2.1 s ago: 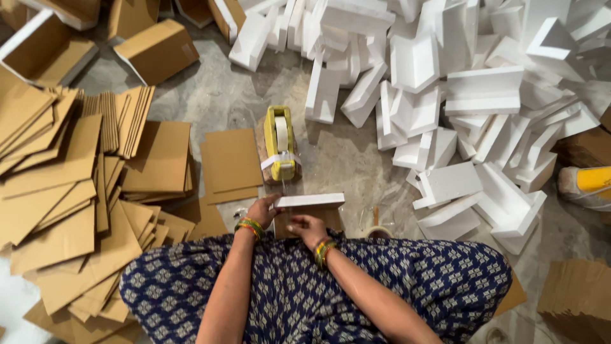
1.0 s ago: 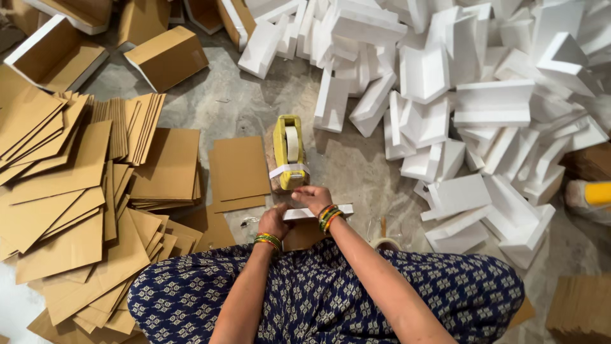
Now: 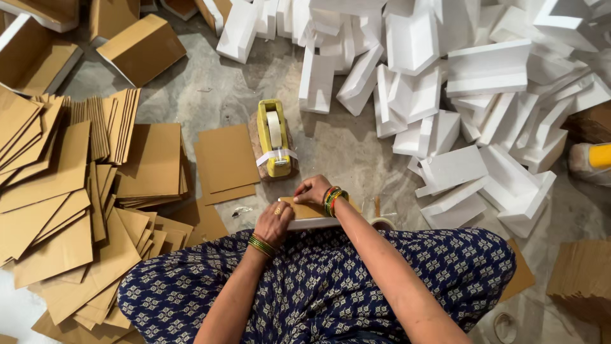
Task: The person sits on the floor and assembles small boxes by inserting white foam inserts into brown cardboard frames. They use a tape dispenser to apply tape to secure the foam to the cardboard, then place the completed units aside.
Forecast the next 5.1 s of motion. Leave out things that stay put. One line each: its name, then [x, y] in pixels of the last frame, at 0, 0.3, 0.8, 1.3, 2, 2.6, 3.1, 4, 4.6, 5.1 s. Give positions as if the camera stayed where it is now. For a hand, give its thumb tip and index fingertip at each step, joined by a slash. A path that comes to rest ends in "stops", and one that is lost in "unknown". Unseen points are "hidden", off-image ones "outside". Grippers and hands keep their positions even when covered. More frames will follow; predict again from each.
taped foam and cardboard corner unit: [315, 213] [317, 219] [294, 197] [179, 6] hidden hidden hidden hidden hidden hidden
small brown cardboard sheet: [228, 159] [228, 159] [228, 159] [228, 159] [228, 159] [225, 156] [233, 177] [226, 176] [240, 162] [297, 200]
white L-shaped foam insert: [316, 80] [316, 80] [316, 80] [316, 80] [316, 80] [316, 80] [316, 80] [311, 168] [303, 185] [303, 185]
left hand: [289, 218]/[291, 213] [293, 225]/[307, 214] [267, 201]/[261, 183] [152, 195]/[120, 198] [85, 176]/[81, 182] [148, 184]/[135, 181] [235, 203]/[227, 184] [256, 192]/[236, 184] [207, 183]/[215, 179] [265, 197]/[269, 190]
right hand: [297, 201]/[299, 196] [302, 196]/[305, 191] [314, 227]/[306, 179] [257, 32]/outside [270, 228]/[265, 216] [239, 186]/[234, 175] [326, 175]/[324, 176] [304, 201]/[311, 176] [283, 262]/[278, 257] [328, 199]/[348, 166]

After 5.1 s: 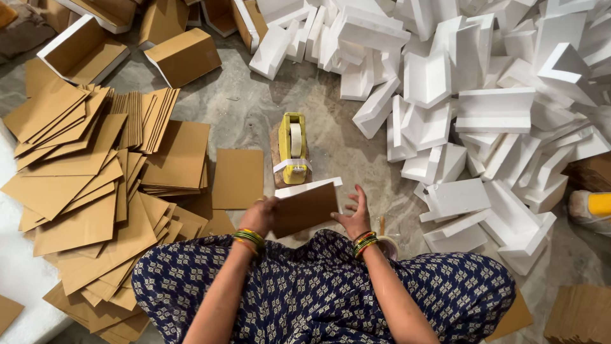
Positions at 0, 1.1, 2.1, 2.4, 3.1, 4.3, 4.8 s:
small brown cardboard sheet: [305, 210] [311, 206] [300, 209] [297, 208] [292, 226] stops
white L-shaped foam insert: [310, 186] [312, 187] [301, 187] [297, 187] [283, 208] stops
large creased brown cardboard sheet: [84, 154] [84, 154] [84, 154] [84, 154] [84, 154] [79, 162] [105, 181]
left hand: [274, 205]/[279, 198] [283, 216]/[271, 181] [271, 207]/[267, 186] [270, 209]/[268, 197] [202, 187]/[190, 173] [134, 206]/[86, 180] [168, 221]/[139, 220]
right hand: [332, 216]/[355, 186] [325, 209]/[329, 186] [321, 207]/[327, 189] [319, 204]/[325, 192] [313, 214]/[311, 199] stops

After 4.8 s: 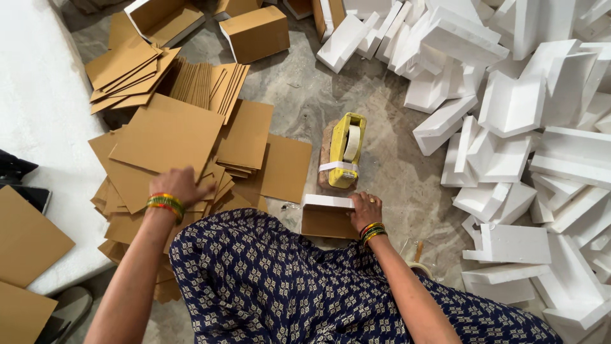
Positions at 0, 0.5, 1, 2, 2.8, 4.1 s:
small brown cardboard sheet: [329, 222] [331, 220] [341, 181] [324, 222] [316, 226] [330, 215]
white L-shaped foam insert: [328, 203] [331, 202] [320, 161] [323, 199] [315, 203] [323, 193]
large creased brown cardboard sheet: [167, 137] [185, 101] [286, 144] [323, 167] [328, 185] [327, 186]
left hand: [214, 188]/[187, 180] [181, 116]/[167, 116] [245, 168]/[250, 166] [283, 181]/[299, 182] [296, 212]/[302, 180] [350, 204]/[339, 181]
right hand: [352, 212]/[351, 196] [354, 212]/[355, 198] [354, 194]/[358, 186] [358, 209]/[358, 191] [348, 209]/[350, 188] [348, 203]/[354, 185]

